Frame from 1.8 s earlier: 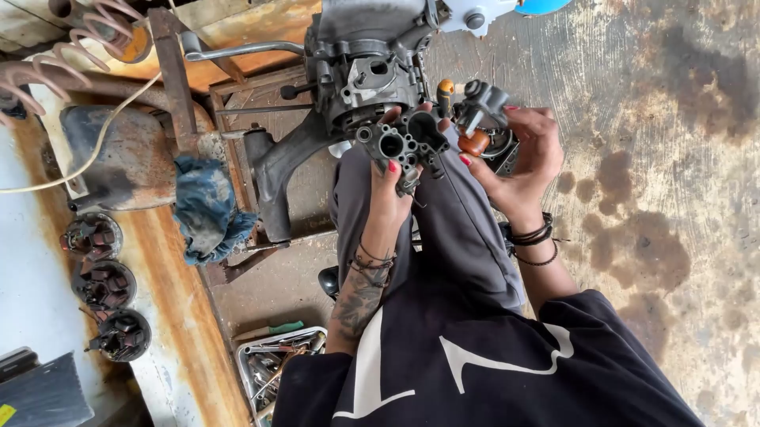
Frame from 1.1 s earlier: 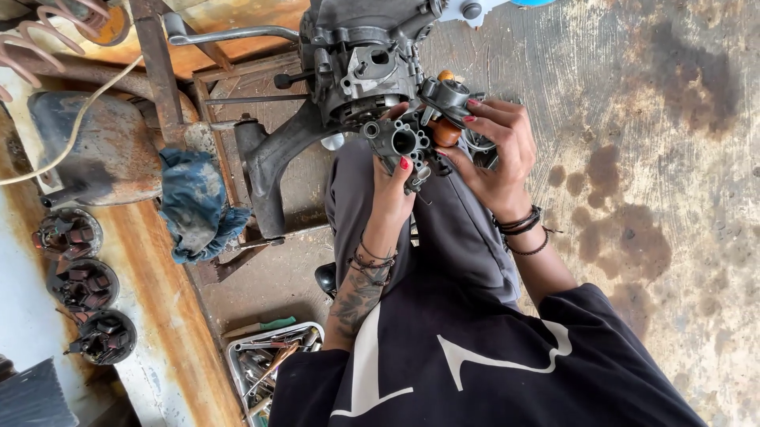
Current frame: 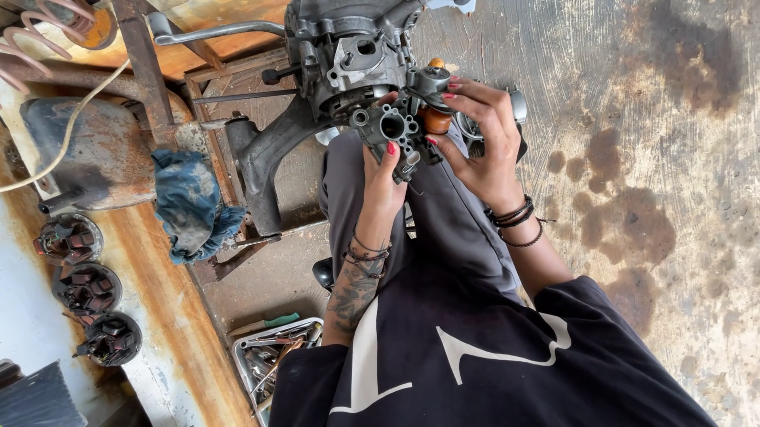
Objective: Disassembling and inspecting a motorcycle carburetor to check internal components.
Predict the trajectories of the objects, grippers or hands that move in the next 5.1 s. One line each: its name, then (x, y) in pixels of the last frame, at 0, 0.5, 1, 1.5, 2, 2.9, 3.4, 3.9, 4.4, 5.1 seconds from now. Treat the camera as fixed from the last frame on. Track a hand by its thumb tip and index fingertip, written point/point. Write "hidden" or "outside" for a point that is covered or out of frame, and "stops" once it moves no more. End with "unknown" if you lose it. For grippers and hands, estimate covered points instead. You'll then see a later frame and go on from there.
carburetor cover with orange float: (433, 93) (434, 94) (439, 94) (440, 103) (440, 102) (507, 95) (507, 92) (504, 101) (498, 106) (485, 110)
left hand: (397, 141)/(394, 99) (395, 142)/(393, 112) (396, 138)/(380, 108) (388, 133)/(379, 105) (386, 141)/(400, 108) (381, 138)/(408, 103) (380, 139)/(403, 107) (379, 141)/(403, 106) (380, 141)/(404, 107) (378, 143)/(399, 113)
right hand: (426, 136)/(445, 98) (426, 136)/(441, 105) (426, 133)/(450, 97) (435, 141)/(457, 97) (436, 142)/(455, 93) (535, 84)/(501, 63) (533, 88)/(508, 60) (526, 102)/(507, 64) (524, 100)/(507, 71) (512, 106)/(494, 73)

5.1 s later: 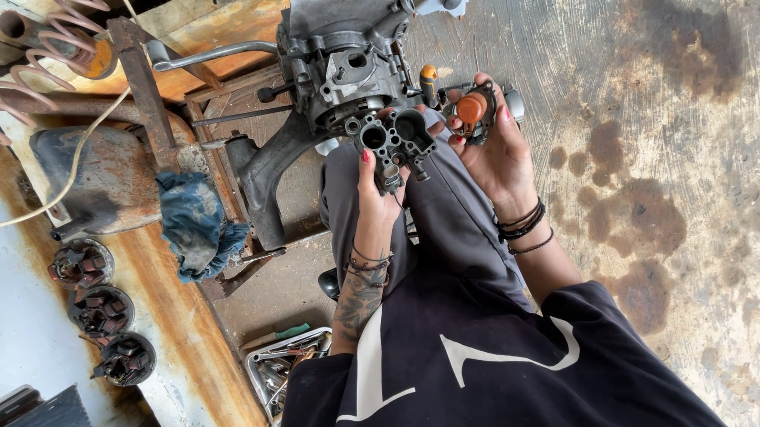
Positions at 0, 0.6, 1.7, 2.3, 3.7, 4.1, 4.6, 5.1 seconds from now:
grey metal carburetor body: (391, 142) (388, 142) (397, 147) (397, 148) (386, 151) (385, 154) (376, 160) (371, 157)
carburetor cover with orange float: (475, 113) (471, 114) (435, 122) (422, 125) (423, 141) (423, 147) (412, 144) (404, 143)
left hand: (371, 151)/(391, 120) (370, 150)/(393, 118) (405, 159)/(393, 121) (403, 158)/(387, 117) (366, 163)/(389, 115) (355, 166)/(385, 116) (333, 165)/(370, 113) (327, 158)/(368, 109)
right hand: (501, 108)/(482, 76) (491, 113)/(482, 79) (436, 134)/(420, 91) (420, 136)/(404, 96) (432, 165)/(433, 129) (429, 182)/(435, 134) (400, 217)/(441, 145) (414, 206)/(434, 148)

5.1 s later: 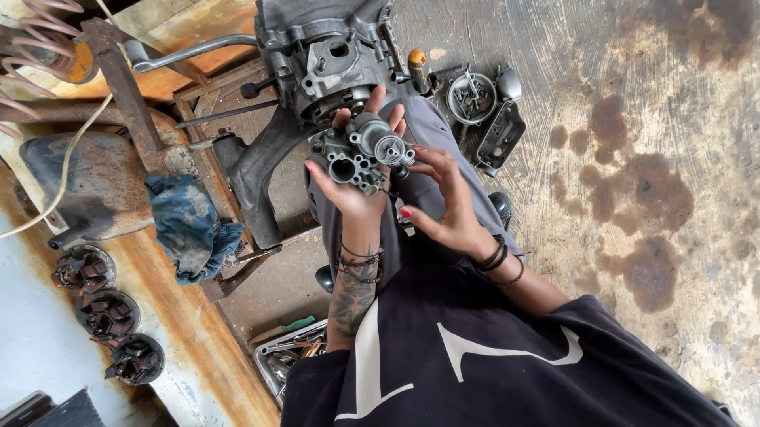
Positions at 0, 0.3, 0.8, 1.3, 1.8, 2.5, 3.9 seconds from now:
grey metal carburetor body: (350, 161) (347, 151) (348, 129) (339, 100) (353, 78) (351, 74) (351, 68)
carburetor cover with orange float: (384, 145) (381, 139) (384, 125) (377, 101) (392, 86) (388, 85) (391, 77)
left hand: (304, 165)/(343, 111) (306, 153)/(345, 102) (305, 129)/(350, 86) (302, 104)/(346, 71) (326, 89)/(356, 54) (320, 75)/(354, 59) (321, 67)/(353, 56)
right hand: (397, 210)/(416, 149) (465, 135)/(472, 113) (468, 99)/(465, 94) (468, 85)/(464, 82) (487, 90)/(485, 85) (456, 100)/(462, 87) (456, 99)/(453, 73)

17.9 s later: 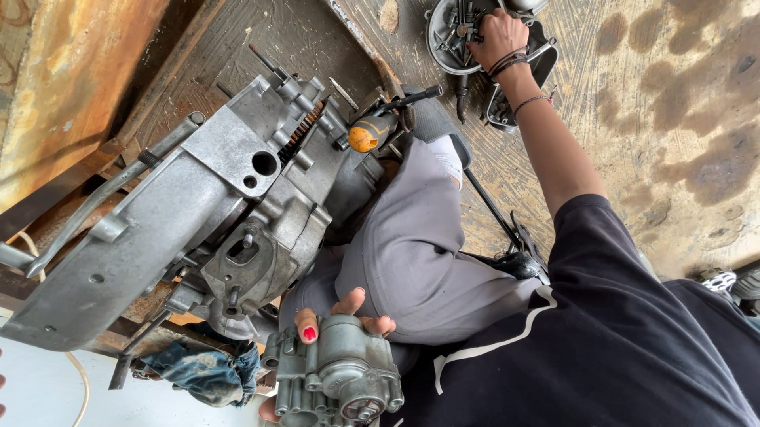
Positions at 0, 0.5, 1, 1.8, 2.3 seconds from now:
grey metal carburetor body: hidden hidden (311, 350) (293, 342) (288, 344)
carburetor cover with orange float: hidden hidden (359, 350) (347, 334) (342, 337)
right hand: (477, 43)/(490, 34) (485, 38)/(487, 28) (484, 34)/(484, 31) (490, 31)/(482, 19) (487, 26)/(478, 13)

